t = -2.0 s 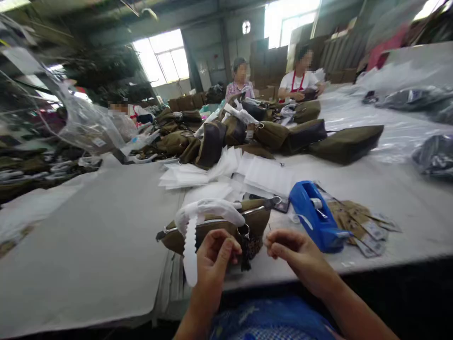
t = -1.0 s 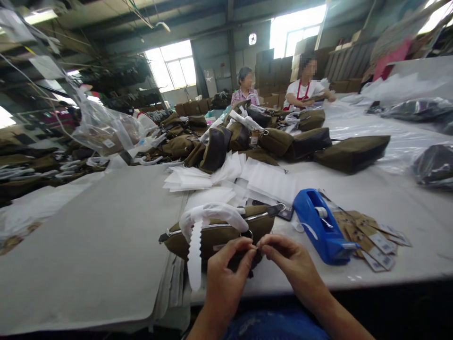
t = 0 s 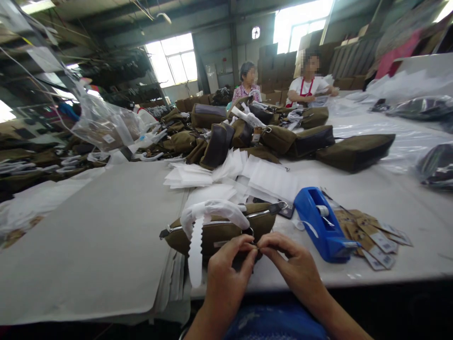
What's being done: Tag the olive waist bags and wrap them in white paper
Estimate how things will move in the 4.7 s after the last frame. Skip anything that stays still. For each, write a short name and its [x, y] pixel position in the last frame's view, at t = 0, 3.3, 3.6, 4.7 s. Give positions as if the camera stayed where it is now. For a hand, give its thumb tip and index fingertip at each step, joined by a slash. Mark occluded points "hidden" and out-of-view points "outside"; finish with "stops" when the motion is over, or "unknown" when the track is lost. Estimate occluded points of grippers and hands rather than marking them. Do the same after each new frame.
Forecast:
olive bag with white-wrapped handle: [217, 232] [232, 248] [223, 252] [217, 253]
left hand: [251, 251]/[253, 241] [245, 264]/[247, 259] [249, 264]/[251, 268] [257, 274]/[261, 277]

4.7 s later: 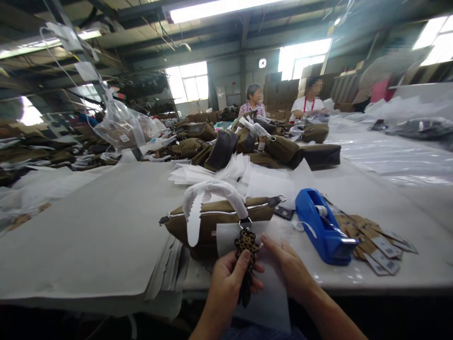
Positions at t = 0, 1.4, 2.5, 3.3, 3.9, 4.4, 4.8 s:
white wrapping paper sheet: [258, 274] [252, 275] [241, 251] [233, 281] [238, 269] [236, 272] [237, 275]
left hand: [251, 250]/[256, 261] [243, 248]/[240, 240] [234, 251]/[231, 229] [236, 251]/[242, 248] [247, 249]/[241, 247] stops
right hand: [261, 234]/[256, 255] [275, 237]/[257, 238] [240, 243]/[246, 261] [242, 240]/[247, 259] [261, 236]/[258, 243] [339, 226]/[334, 230] unknown

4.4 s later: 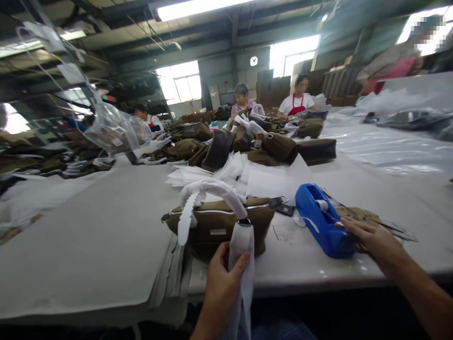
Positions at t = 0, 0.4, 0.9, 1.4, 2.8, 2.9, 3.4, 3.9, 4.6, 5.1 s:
left hand: [250, 251]/[243, 249] [249, 253]/[243, 251] [251, 248]/[241, 245] [249, 250]/[241, 246] [250, 250]/[245, 243] [249, 250]/[245, 244] [252, 247]/[246, 248] [247, 246]/[242, 248] [246, 290]/[237, 278] [243, 286]/[235, 276]

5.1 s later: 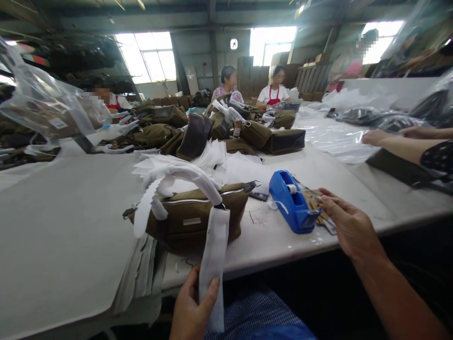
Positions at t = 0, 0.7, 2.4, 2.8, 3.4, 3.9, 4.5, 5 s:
white wrapping paper sheet: [214, 264] [215, 261] [213, 253] [270, 242] stops
brown barcode hang tag: hidden hidden hidden hidden [334, 185] [400, 174] [349, 216] [255, 280]
left hand: [218, 275]/[212, 265] [220, 273]/[213, 262] [210, 265]/[195, 248] [305, 240]/[317, 232] [325, 188]/[325, 184] [319, 187]/[315, 184] [358, 188]/[352, 184] [271, 262]/[270, 255]

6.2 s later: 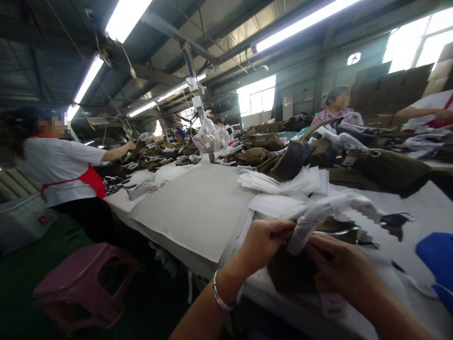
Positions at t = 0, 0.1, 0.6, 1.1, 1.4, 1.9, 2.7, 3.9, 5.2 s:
olive bag with white-wrapped handle: [322, 257] [316, 243] stops
brown barcode hang tag: [330, 297] [318, 284] [311, 275] [317, 261] [314, 262] [314, 262] [310, 272] [310, 266] [308, 270]
left hand: [295, 233]/[304, 228] [291, 225]/[292, 223] [279, 221]/[254, 199] [295, 235]/[297, 233] [302, 239]/[305, 236] [304, 241]/[308, 240] [301, 238]/[304, 238] [297, 244]/[303, 243] [298, 247]/[305, 248]
right hand: [304, 247]/[294, 242] [305, 249]/[295, 238] [311, 266]/[308, 250] [329, 259]/[318, 236] [315, 249]/[307, 243] [310, 243]/[307, 243] [315, 254]/[311, 246] [317, 242]/[312, 242] [316, 250]/[310, 249]

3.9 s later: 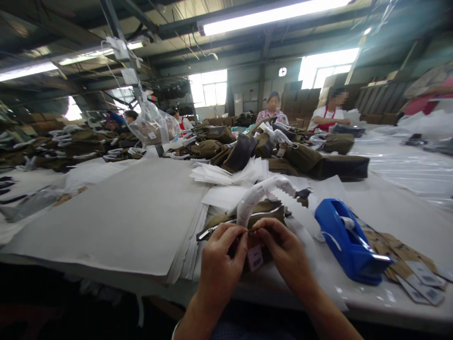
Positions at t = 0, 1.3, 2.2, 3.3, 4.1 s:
white wrapping paper sheet: [315, 255] [315, 255] [315, 255] [315, 255] [310, 270]
brown barcode hang tag: [255, 252] [254, 256] [256, 262] [252, 259] [252, 259]
left hand: [243, 236]/[248, 234] [244, 238]/[250, 237] [247, 241]/[250, 241] [232, 243]/[228, 224] [232, 245]/[200, 226]
right hand: [259, 230]/[256, 229] [259, 237]/[254, 237] [260, 240]/[256, 237] [273, 260]/[274, 242] [310, 246]/[318, 225]

